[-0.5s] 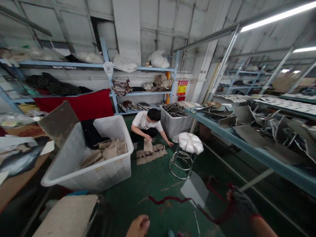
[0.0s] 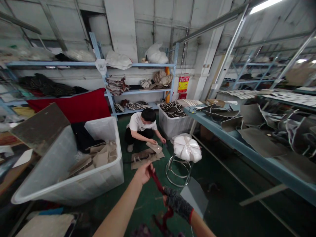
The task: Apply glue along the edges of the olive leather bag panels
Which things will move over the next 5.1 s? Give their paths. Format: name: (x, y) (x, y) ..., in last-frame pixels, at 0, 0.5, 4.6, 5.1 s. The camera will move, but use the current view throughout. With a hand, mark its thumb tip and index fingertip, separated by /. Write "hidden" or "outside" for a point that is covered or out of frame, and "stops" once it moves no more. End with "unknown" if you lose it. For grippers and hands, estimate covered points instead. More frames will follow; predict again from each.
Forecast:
dark red fabric strap: (163, 191) (154, 151) hidden hidden
left hand: (151, 160)/(151, 162) (126, 127)/(125, 125) unknown
right hand: (164, 199)/(163, 200) (173, 165)/(172, 164) unknown

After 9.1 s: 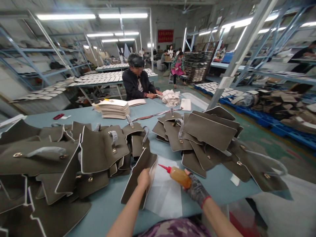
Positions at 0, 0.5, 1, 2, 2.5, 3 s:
glue bottle with red nozzle: hidden (181, 178) (174, 170) (171, 164) (171, 165) hidden

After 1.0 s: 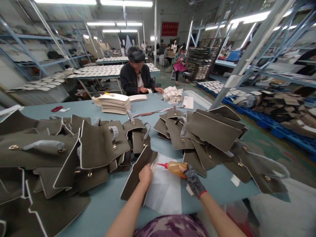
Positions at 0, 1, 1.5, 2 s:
glue bottle with red nozzle: (176, 169) (173, 163) (173, 164) hidden
right hand: (181, 167)/(180, 163) (176, 161)/(177, 159) (175, 161)/(176, 158) unknown

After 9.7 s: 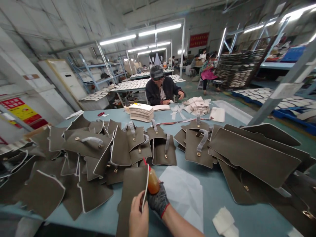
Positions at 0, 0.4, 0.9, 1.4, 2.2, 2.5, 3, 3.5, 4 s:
glue bottle with red nozzle: (153, 180) (171, 181) (160, 179) (168, 171) (199, 203) (197, 193) (194, 186) (195, 185) (193, 195)
olive leather bag panel: (132, 199) (146, 203) (141, 205) (145, 204) (155, 194) stops
left hand: (145, 201)/(146, 193) (155, 198)/(156, 196) (145, 199)/(145, 201) (157, 199)/(158, 201) (168, 187)/(170, 186) (168, 185)/(170, 181) stops
right hand: (156, 178)/(152, 181) (174, 178)/(169, 180) (163, 178)/(157, 179) (172, 170)/(167, 170) (210, 201)/(206, 202) (203, 193)/(206, 193) (197, 183)/(198, 183) (200, 184)/(201, 183) (198, 191)/(201, 190)

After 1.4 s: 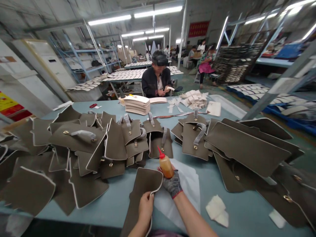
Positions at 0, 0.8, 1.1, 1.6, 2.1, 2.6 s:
glue bottle with red nozzle: (166, 165) (196, 195) (194, 186) (192, 179) (192, 178) (190, 187)
olive leather bag panel: (142, 197) (152, 187) stops
left hand: (154, 192)/(155, 193) (165, 180)/(166, 178) (165, 178)/(167, 174) stops
right hand: (170, 163)/(165, 164) (206, 193)/(202, 193) (200, 186)/(202, 185) (195, 176)/(195, 176) (197, 176)/(197, 176) (195, 183)/(197, 182)

